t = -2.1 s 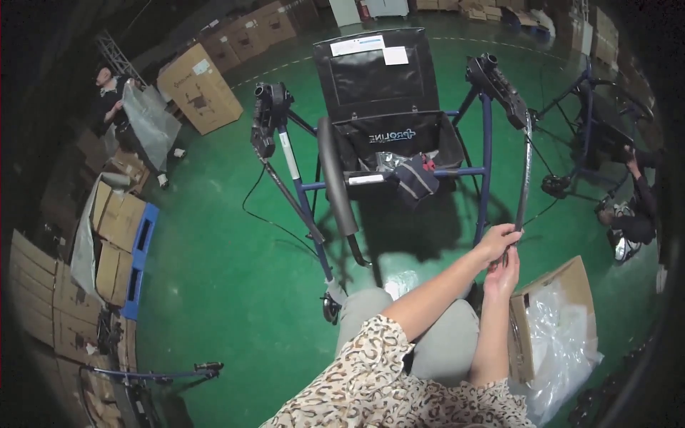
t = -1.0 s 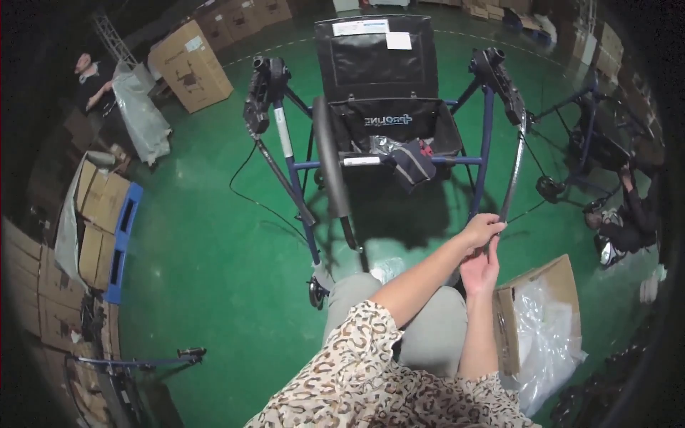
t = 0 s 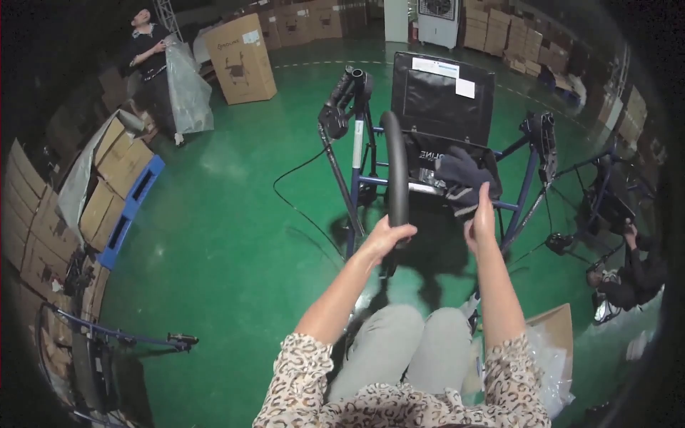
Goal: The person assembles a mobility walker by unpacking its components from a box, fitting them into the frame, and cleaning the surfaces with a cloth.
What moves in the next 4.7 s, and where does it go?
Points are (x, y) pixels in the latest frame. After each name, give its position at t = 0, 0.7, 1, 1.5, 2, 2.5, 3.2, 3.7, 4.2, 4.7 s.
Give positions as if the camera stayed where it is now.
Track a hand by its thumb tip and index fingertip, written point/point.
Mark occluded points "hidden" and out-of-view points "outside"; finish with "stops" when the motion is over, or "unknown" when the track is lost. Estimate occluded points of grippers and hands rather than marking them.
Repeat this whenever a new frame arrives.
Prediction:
black padded curved backrest bar: (398, 182) (409, 259) (414, 221) (404, 255) (367, 201) (346, 244) (380, 232) (398, 248) (422, 262) (438, 268)
navy and red cloth: (463, 178) (435, 190) (377, 283) (421, 212) (386, 272) (423, 261) (470, 152) (462, 204) stops
left hand: (412, 233)/(409, 227) (361, 347)/(369, 331) (350, 326)/(350, 311) (339, 318)/(332, 310) (342, 327)/(333, 283) (350, 227)/(368, 207) (417, 236)/(407, 234) (436, 246)/(431, 246) (460, 263)/(454, 266) (479, 277)/(471, 277)
right hand: (482, 187)/(462, 191) (467, 164)/(444, 168) (390, 261)/(390, 250) (417, 196)/(414, 186) (367, 282)/(379, 262) (432, 276)/(439, 265) (482, 168)/(471, 147) (510, 327)/(512, 314) (544, 419)/(546, 417) (551, 403)/(550, 405)

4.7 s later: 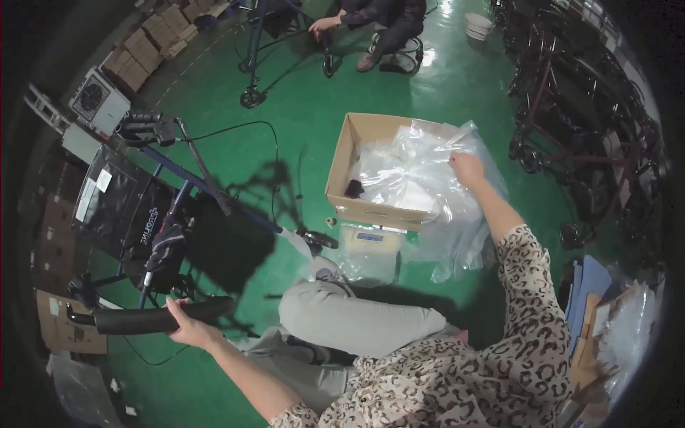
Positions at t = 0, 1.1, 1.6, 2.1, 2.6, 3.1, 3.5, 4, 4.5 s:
black padded curved backrest bar: (169, 318) (157, 319) (144, 426) outside outside (162, 425) (148, 410) (139, 413) (137, 419)
long clear plastic sleeve: (462, 177) (102, 179) (135, 410) outside outside outside outside outside outside
left hand: (168, 300)/(172, 302) (176, 307)/(167, 304) (154, 421)/(150, 415) outside unknown
right hand: (452, 164)/(455, 164) (212, 221)/(189, 202) (177, 397)/(161, 391) outside outside outside/(173, 427) outside/(159, 412) outside/(151, 417) outside/(143, 418)

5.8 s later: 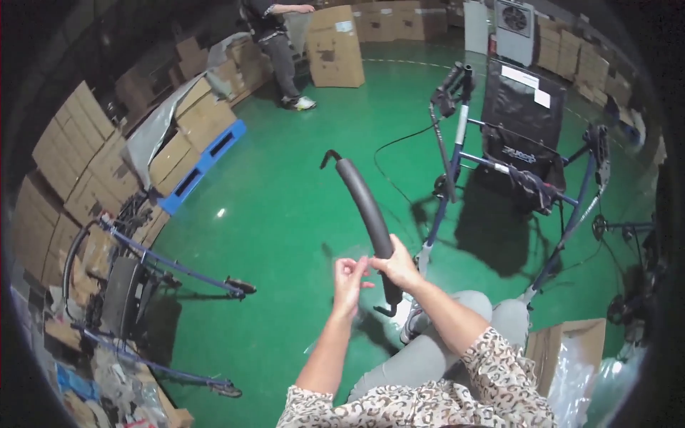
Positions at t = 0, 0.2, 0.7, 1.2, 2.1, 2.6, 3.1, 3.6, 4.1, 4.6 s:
black padded curved backrest bar: (377, 230) (376, 238) (385, 229) (490, 182) (495, 218) (503, 225) (503, 221) (495, 223) (462, 208) (461, 161)
long clear plastic sleeve: (348, 316) (340, 317) (358, 303) (348, 296) (369, 298) (362, 274) (380, 243) (372, 222) (382, 210) (383, 147)
left hand: (360, 259)/(358, 264) (367, 257)/(363, 262) (329, 261)/(327, 264) (338, 236)/(344, 241) (392, 214)/(397, 224) (426, 226)/(424, 229) (444, 222)/(442, 225) (441, 219)/(439, 221) (418, 236)/(432, 238) (342, 155)/(362, 144)
right hand: (371, 261)/(378, 246) (371, 263)/(378, 247) (387, 252)/(393, 228) (513, 230)/(505, 175) (524, 260)/(522, 217) (524, 264)/(520, 226) (523, 260)/(515, 214) (528, 258)/(515, 216) (511, 238)/(490, 185) (520, 228)/(514, 172)

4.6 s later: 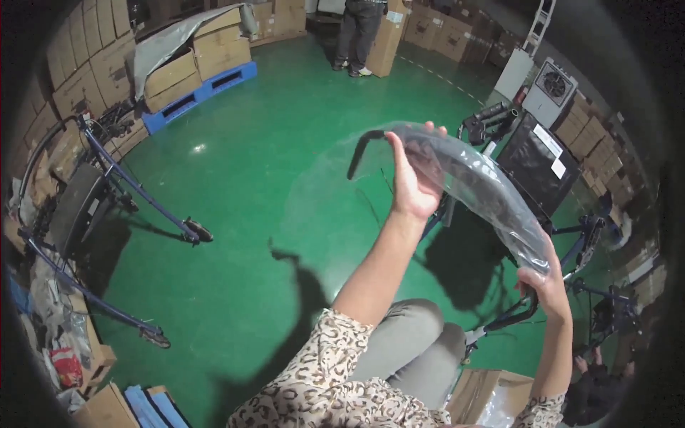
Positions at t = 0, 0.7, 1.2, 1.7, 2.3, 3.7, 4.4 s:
black padded curved backrest bar: (498, 198) (516, 176) (493, 186) (506, 184) (500, 180) (451, 276) (428, 284)
long clear plastic sleeve: (428, 150) (475, 142) (468, 165) (482, 154) (477, 156) (444, 272) (430, 282)
left hand: (380, 139)/(406, 137) (380, 147)/(416, 137) (515, 192)/(515, 186) (440, 140)/(457, 134) (529, 217)/(522, 201) (381, 208)/(387, 212) (355, 217)/(360, 215)
right hand: (522, 277)/(532, 226) (539, 287)/(550, 236) (511, 286)/(545, 224) (512, 288)/(544, 224) (510, 279)/(532, 243) (552, 263)/(551, 266) (552, 266)/(544, 267)

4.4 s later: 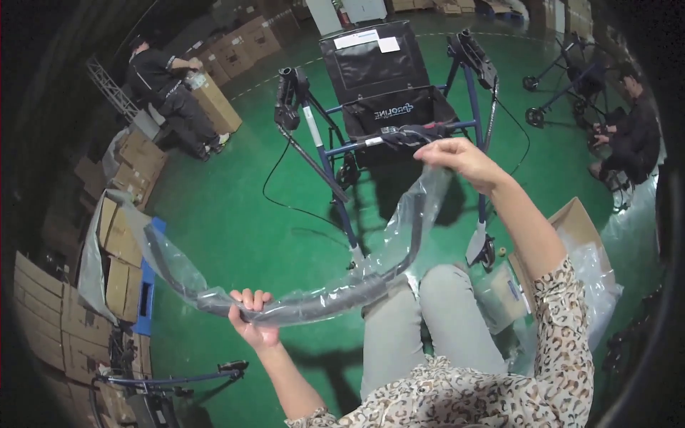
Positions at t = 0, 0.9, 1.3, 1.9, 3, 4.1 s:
black padded curved backrest bar: (305, 309) (379, 289) (387, 296) (368, 328) (394, 226) (420, 209)
long clear plastic sleeve: (305, 307) (368, 292) (376, 300) (367, 326) (394, 224) (420, 207)
left hand: (233, 307)/(237, 301) (299, 308)/(298, 281) (182, 266)/(186, 260) (215, 296)/(203, 298) (302, 193)/(292, 185) (344, 181)/(339, 184)
right hand: (431, 150)/(428, 159) (484, 182)/(483, 180) (499, 164)/(497, 160) (504, 182)/(503, 171) (466, 171)/(473, 167) (479, 170)/(486, 163)

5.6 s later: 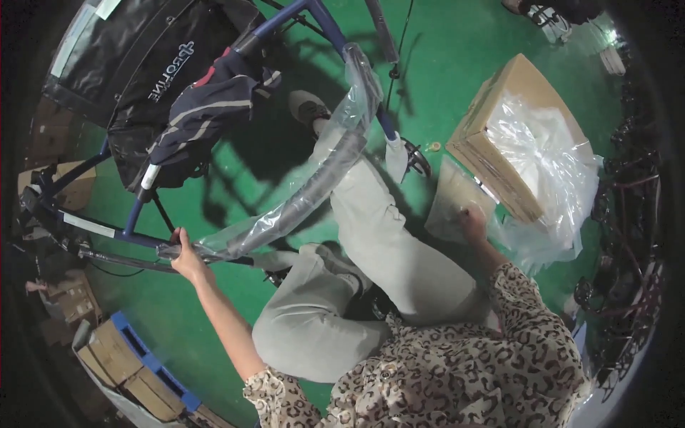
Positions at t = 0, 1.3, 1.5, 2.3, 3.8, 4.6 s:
black padded curved backrest bar: (305, 201) (273, 226) (268, 227) (255, 239) (261, 236) (264, 231)
long clear plastic sleeve: (303, 199) (274, 212) (271, 212) (253, 238) (263, 223) (264, 228)
small thin tie: (462, 214) (166, 222) (171, 264) (167, 279) hidden (180, 257)
left hand: (181, 232)/(179, 230) (185, 236)/(172, 231) (186, 235)/(177, 230) (169, 249)/(178, 247) (175, 238)/(183, 237) (178, 237)/(186, 242)
right hand: (463, 215)/(463, 215) (169, 233)/(165, 229) (179, 260)/(168, 262) (176, 281)/(166, 277) (176, 283)/(171, 281) (184, 262)/(180, 257)

